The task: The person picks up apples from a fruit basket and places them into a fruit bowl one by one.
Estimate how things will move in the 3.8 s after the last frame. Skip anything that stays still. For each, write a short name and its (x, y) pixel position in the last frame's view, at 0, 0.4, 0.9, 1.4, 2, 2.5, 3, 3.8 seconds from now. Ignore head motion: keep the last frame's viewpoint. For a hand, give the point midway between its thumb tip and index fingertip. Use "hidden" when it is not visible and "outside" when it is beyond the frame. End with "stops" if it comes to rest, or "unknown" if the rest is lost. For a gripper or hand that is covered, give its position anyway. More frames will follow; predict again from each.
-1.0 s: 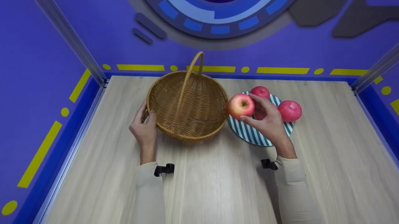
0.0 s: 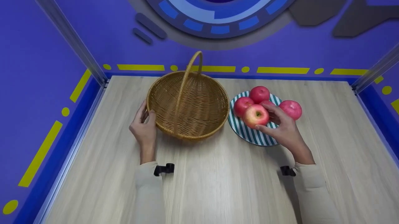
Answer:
red and yellow apple: (256, 116) (259, 122) (263, 124) (266, 128) (264, 130) stops
right hand: (260, 118) (264, 123) (268, 125) (270, 129) (269, 131) stops

